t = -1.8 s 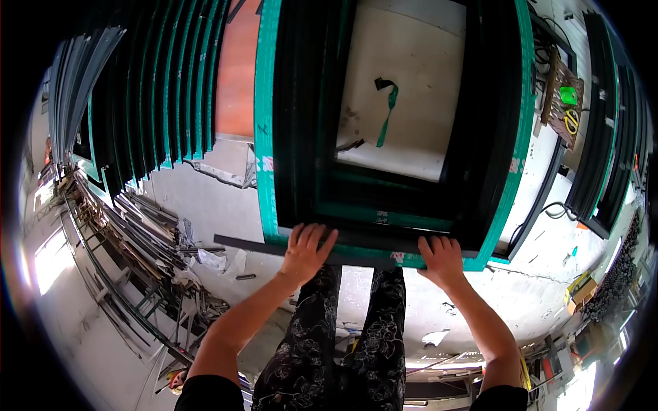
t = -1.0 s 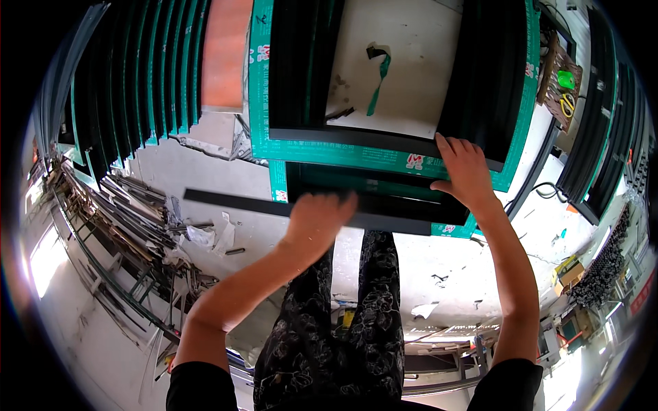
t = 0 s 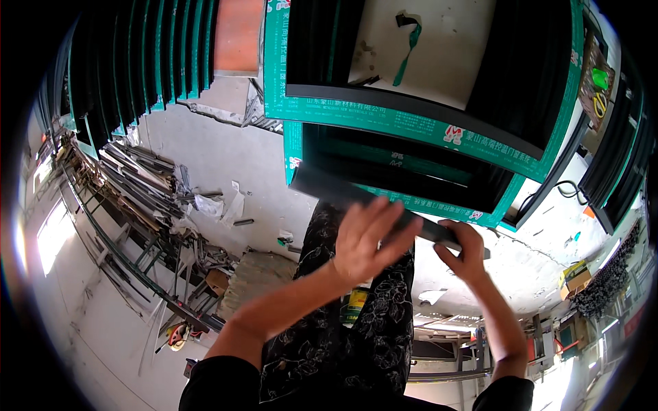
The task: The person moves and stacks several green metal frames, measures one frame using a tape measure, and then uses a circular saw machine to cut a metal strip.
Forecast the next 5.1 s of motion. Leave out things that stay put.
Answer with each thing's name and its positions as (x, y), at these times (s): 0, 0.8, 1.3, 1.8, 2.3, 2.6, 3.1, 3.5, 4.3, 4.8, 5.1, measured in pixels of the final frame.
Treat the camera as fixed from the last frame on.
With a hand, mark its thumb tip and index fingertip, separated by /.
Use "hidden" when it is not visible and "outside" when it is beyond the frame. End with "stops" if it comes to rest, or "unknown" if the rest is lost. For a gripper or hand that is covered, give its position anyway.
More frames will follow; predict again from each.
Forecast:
green metal window frame: (426, 43) (426, 43) (426, 43) (426, 43) (426, 43) (426, 43) (426, 43) (426, 43) (431, 17) (412, 10) outside
green metal window frame: (415, 92) (415, 92) (415, 92) (415, 92) (415, 92) (414, 103) (417, 67) (427, 40) (426, 59) (417, 46) (429, 37)
dark grey metal strip: (391, 214) (407, 193) (403, 187) (404, 184) (401, 185) (400, 188) (398, 164) (408, 148) (405, 147) (395, 124) (400, 126)
left hand: (402, 231)/(408, 224) (409, 207)/(401, 188) (386, 194)/(379, 177) (374, 182)/(371, 174) (368, 192)/(368, 171) (351, 192)/(371, 168) (350, 167)/(368, 148) (357, 155)/(377, 131) (357, 154)/(373, 131) (359, 125)/(374, 109) (366, 127)/(380, 109)
right hand: (436, 247)/(444, 223) (447, 211)/(451, 187) (432, 201)/(441, 187) (427, 191)/(433, 185) (423, 202)/(436, 189) (442, 211)/(445, 182) (447, 197)/(446, 170) (451, 184)/(451, 155) (453, 133)/(454, 95) (458, 130)/(458, 84) (460, 141)/(462, 98)

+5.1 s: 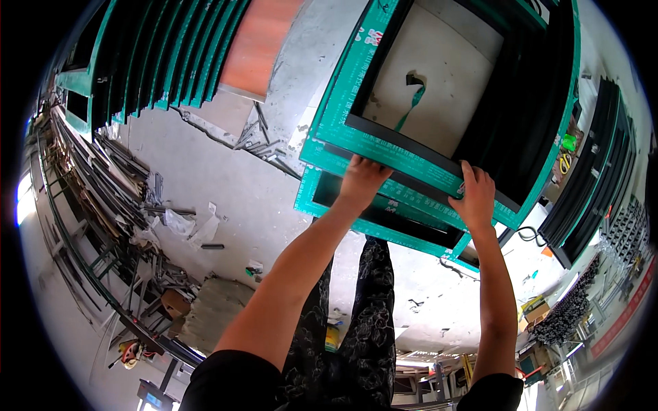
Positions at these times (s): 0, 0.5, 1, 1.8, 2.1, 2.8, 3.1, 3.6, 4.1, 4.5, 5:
green metal window frame: (452, 82) (452, 91) (454, 91) (450, 120) stops
green metal window frame: (442, 108) (442, 115) (442, 128) stops
dark grey metal strip: (406, 179) (407, 200) stops
dark grey metal strip: hidden hidden hidden (194, 353) (176, 352) (250, 334) (405, 264) (383, 219) stops
dark grey metal strip: hidden hidden hidden (199, 350) (183, 348) (199, 308) (179, 280) (354, 233) (364, 218) (368, 220) (365, 224)
left hand: (374, 175)/(389, 162) (380, 194)/(389, 185) (353, 243)/(348, 221) (215, 359)/(209, 360) (197, 360)/(190, 361) (179, 309)/(187, 297) (197, 283)/(201, 282) (350, 228)/(362, 207) (340, 214)/(351, 200) (342, 215)/(355, 200) (343, 223)/(357, 202)
right hand: (453, 196)/(463, 164) (449, 210)/(457, 179) (447, 218)/(453, 193) (272, 331)/(267, 322) (243, 338)/(240, 332) (297, 343)/(296, 331) (417, 290)/(427, 277) (406, 229)/(410, 220) (398, 222)/(403, 215) (395, 226)/(398, 216) (402, 225)/(402, 215)

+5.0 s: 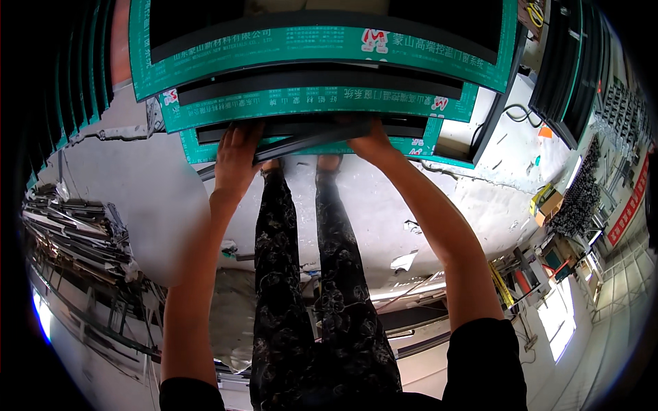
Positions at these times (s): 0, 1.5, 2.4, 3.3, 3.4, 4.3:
dark grey metal strip: (286, 146) (246, 252) (256, 293) (357, 255) (322, 291) (291, 358)
dark grey metal strip: hidden hidden hidden (229, 362) (229, 362) (205, 351)
left hand: (260, 156)/(260, 121) (261, 257)/(255, 248) (253, 302)/(245, 289) (238, 362)/(236, 363) (241, 363)/(240, 366) (223, 356)/(218, 357)
right hand: (340, 128)/(336, 117) (277, 265)/(280, 246) (268, 302)/(272, 290) (356, 260)/(365, 262) (319, 292)/(327, 292) (304, 367)/(316, 359)

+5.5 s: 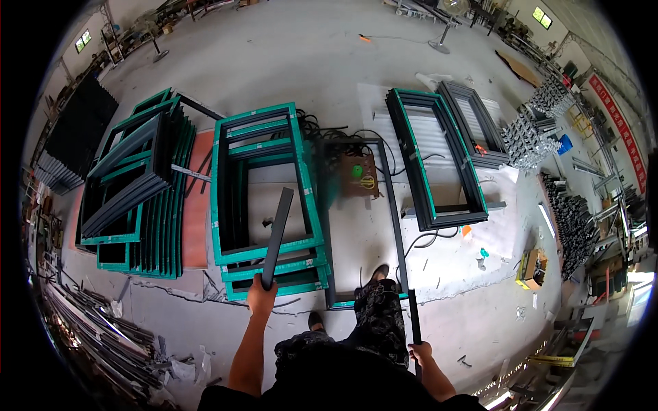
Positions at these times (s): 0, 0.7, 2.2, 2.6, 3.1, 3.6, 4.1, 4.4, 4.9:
dark grey metal strip: (416, 337) (450, 200) (416, 153) (420, 148) (394, 99) (317, 46) (278, 36) (254, 45) (225, 74)
dark grey metal strip: (275, 247) (340, 168) (289, 155) (304, 109) (284, 130) (278, 66) (266, 55) (270, 63) (238, 70)
left hand: (274, 283)/(264, 279) (345, 193)/(334, 196) (296, 171)/(289, 175) (306, 117)/(299, 120) (292, 135)/(288, 142) (284, 69)/(280, 75) (280, 56)/(277, 60) (289, 60)/(289, 61) (253, 63)/(254, 66)
right hand: (407, 345)/(410, 348) (442, 202)/(447, 204) (415, 165)/(420, 166) (416, 154)/(419, 155) (393, 106)/(396, 106) (327, 44)/(329, 50) (290, 31)/(291, 32) (267, 37)/(264, 36) (232, 74)/(229, 78)

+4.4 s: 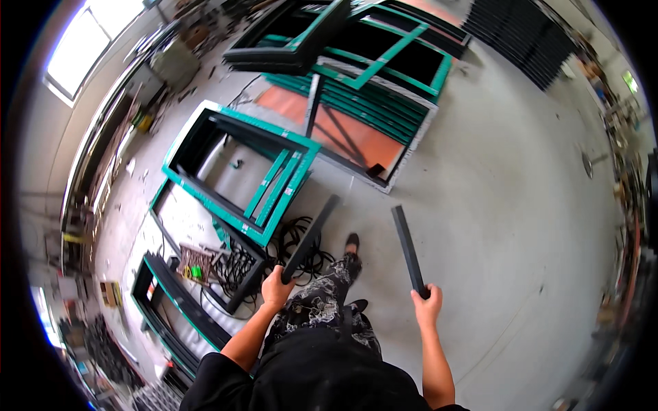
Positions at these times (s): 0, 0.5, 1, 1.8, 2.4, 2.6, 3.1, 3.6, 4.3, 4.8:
dark grey metal strip: (412, 257) (338, 159) (283, 163) (283, 183) (288, 194) (289, 191) (290, 194) stops
dark grey metal strip: (305, 245) (290, 171) (273, 164) (279, 192) (281, 200) (281, 198) (280, 202) (281, 202) (285, 207) (284, 201)
left hand: (292, 279)/(282, 273) (288, 202)/(279, 198) (274, 181)/(267, 184) (282, 199)/(276, 200) (285, 211)/(279, 214) (284, 210)/(279, 212) (283, 212)/(279, 215) (282, 212)/(279, 217) (286, 215)/(282, 220) (284, 213)/(278, 213)
right hand: (413, 292)/(426, 288) (325, 171)/(330, 167) (276, 167)/(280, 172) (297, 171)/(293, 168) (300, 184)/(298, 182) (298, 183)/(298, 180) (299, 187)/(302, 184) (298, 183)/(299, 185) (299, 184)/(301, 185) (304, 182)/(303, 180)

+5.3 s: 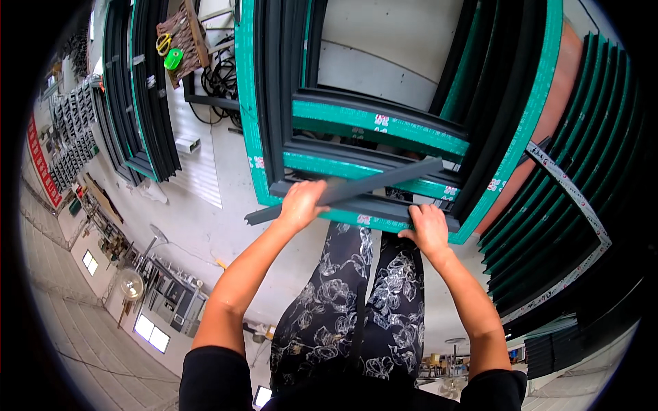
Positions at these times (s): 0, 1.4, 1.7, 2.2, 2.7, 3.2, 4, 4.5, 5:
green metal window frame: (389, 92) (394, 49) stops
dark grey metal strip: (365, 206) (382, 117) stops
dark grey metal strip: (344, 190) (357, 121) (311, 115) (459, 205) (371, 218) (348, 194) (361, 167) (360, 168) (353, 171)
dark grey metal strip: hidden (385, 136) (409, 141) (449, 173) (390, 200) (395, 173) (372, 158) (370, 157) (371, 165)
left hand: (327, 210)/(321, 192) (364, 197)/(366, 171) (339, 187)/(333, 158) (382, 231)/(385, 193) (331, 212)/(352, 193) (317, 197)/(333, 170) (320, 173)/(332, 153) (324, 169)/(336, 148) (314, 172)/(320, 158)
right hand: (404, 235)/(412, 212) (374, 173)/(379, 164) (404, 182)/(423, 158) (442, 164)/(449, 162) (434, 225)/(442, 211) (439, 184)/(431, 169) (417, 177)/(420, 166) (426, 180)/(429, 167) (408, 172)/(412, 165)

